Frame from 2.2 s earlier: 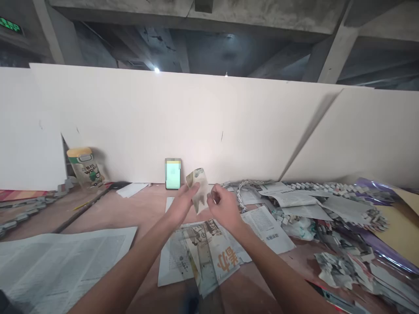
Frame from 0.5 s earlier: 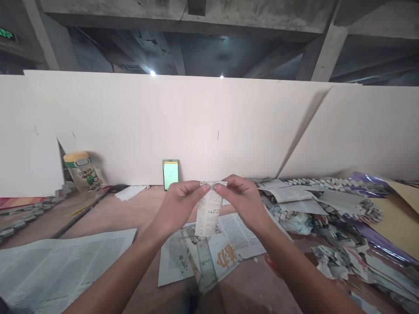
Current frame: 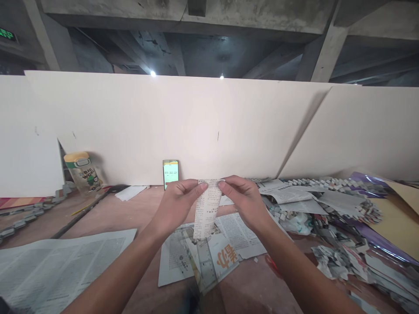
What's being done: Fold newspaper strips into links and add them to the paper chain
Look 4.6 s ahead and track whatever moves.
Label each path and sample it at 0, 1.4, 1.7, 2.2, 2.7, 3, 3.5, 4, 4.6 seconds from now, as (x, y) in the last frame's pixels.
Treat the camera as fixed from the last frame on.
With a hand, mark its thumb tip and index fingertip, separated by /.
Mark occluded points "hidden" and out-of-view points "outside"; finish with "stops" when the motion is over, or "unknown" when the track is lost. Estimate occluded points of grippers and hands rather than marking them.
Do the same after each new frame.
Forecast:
newspaper strip: (207, 209) (211, 210) (213, 214) (210, 218) (189, 196) (196, 192) (201, 202) stops
left hand: (209, 184)/(212, 196) (208, 186)/(214, 192) (208, 191)/(214, 193) (203, 186)/(205, 191) (176, 171)/(178, 175) (182, 170)/(191, 176) (204, 198)/(205, 203) (202, 209)/(205, 217) (207, 199)/(212, 212)
right hand: (220, 183)/(217, 188) (219, 185)/(215, 193) (217, 190)/(215, 199) (210, 199)/(216, 211) (212, 201)/(211, 204) (211, 198)/(205, 198) (218, 190)/(212, 177) (213, 195)/(211, 197) (215, 192)/(210, 191)

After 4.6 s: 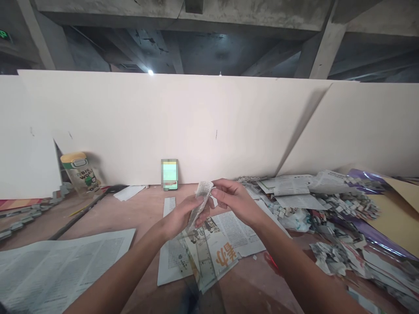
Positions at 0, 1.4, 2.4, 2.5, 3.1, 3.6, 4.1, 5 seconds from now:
newspaper strip: (201, 201) (207, 209) (202, 213) (203, 213) (180, 196) (202, 185) (209, 191) (208, 197)
left hand: (205, 197)/(210, 210) (212, 200)/(216, 199) (204, 187)/(207, 189) (204, 188)/(208, 187) (170, 163)/(174, 167) (208, 198)/(214, 195) (200, 194)/(200, 203) (207, 203)/(207, 205)
right hand: (213, 190)/(208, 189) (209, 191)/(215, 199) (205, 193)/(203, 200) (205, 193)/(203, 202) (194, 213)/(194, 223) (211, 183)/(203, 186) (217, 181)/(219, 180) (216, 191)/(213, 193)

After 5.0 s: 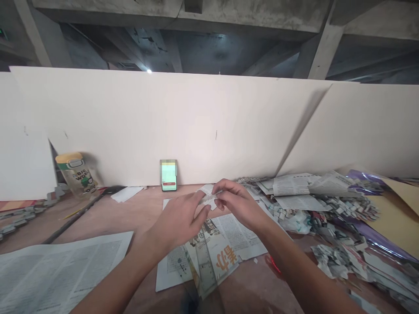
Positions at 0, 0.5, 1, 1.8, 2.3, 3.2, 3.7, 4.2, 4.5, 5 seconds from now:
newspaper strip: (209, 200) (212, 197) (211, 195) (216, 196) (216, 195) (213, 196) (214, 195) (219, 190) (223, 185) (221, 185)
left hand: (207, 206)/(207, 208) (212, 201)/(215, 219) (210, 200)/(208, 214) (215, 201)/(215, 219) (215, 201)/(214, 219) (216, 200)/(217, 219) (212, 201)/(212, 222) stops
right hand: (217, 194)/(213, 195) (215, 191)/(215, 196) (210, 190)/(211, 196) (218, 188)/(220, 196) (220, 184)/(222, 192) (216, 188)/(220, 199) (217, 186)/(221, 197) (228, 178)/(231, 187) (224, 186)/(230, 198) (242, 175)/(243, 178)

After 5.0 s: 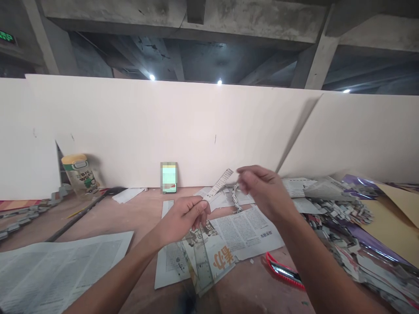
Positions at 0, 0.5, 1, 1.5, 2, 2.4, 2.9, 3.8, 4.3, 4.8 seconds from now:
newspaper strip: (218, 186) (228, 184) (203, 198) (205, 201) (206, 207) (203, 197) (204, 188) (205, 189) (204, 191) (201, 197)
left hand: (209, 202)/(207, 222) (195, 195)/(201, 203) (205, 195)/(208, 193) (208, 197)/(208, 193) (210, 197)/(216, 200) (206, 202)/(211, 209) (199, 190)/(199, 189) (197, 189)/(201, 192) (193, 187)/(195, 195) (202, 199)/(205, 199)
right hand: (237, 177)/(238, 179) (228, 182)/(232, 190) (207, 196)/(207, 197) (206, 198)/(209, 196) (214, 195)/(210, 197) (211, 197)/(205, 191) (217, 194)/(216, 189) (216, 193)/(214, 194) (217, 191)/(215, 198) (212, 198)/(214, 211)

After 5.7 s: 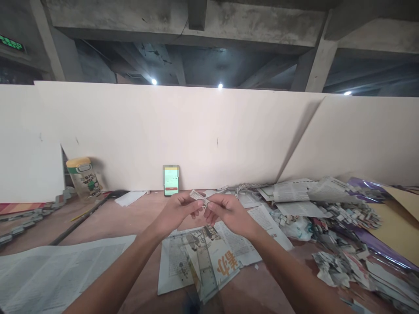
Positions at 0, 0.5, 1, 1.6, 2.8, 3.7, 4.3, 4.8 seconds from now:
newspaper strip: (199, 197) (199, 196) (203, 197) (198, 197) (211, 185) (220, 194) (223, 195) (224, 201)
left hand: (203, 201)/(203, 205) (191, 184)/(198, 191) (203, 193)/(210, 201) (194, 185)/(199, 185) (208, 196)/(208, 188) (212, 199)/(216, 203) (210, 200)/(210, 200) (211, 196)/(210, 201)
right hand: (207, 203)/(206, 217) (203, 203)/(207, 218) (206, 204)/(202, 207) (211, 209)/(203, 211) (211, 198)/(214, 197) (211, 193)/(210, 195) (217, 190)/(213, 193) (213, 195)/(210, 195)

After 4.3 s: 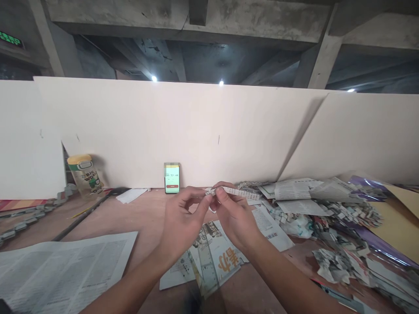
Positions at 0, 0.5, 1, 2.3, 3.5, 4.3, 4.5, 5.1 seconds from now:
newspaper strip: (226, 192) (226, 198) (201, 201) (203, 195) (208, 193) (207, 209) (209, 207) (207, 196)
left hand: (212, 197)/(212, 197) (213, 193)/(212, 198) (200, 185)/(192, 196) (204, 192)/(208, 193) (207, 196)/(213, 192) (211, 203)/(211, 214) (211, 204)/(214, 213) (206, 194)/(207, 196)
right hand: (219, 187)/(215, 190) (215, 192)/(212, 192) (214, 216)/(191, 206) (206, 197)/(209, 200) (215, 195)/(215, 191) (207, 217)/(209, 213) (207, 219)/(210, 216) (207, 205)/(208, 199)

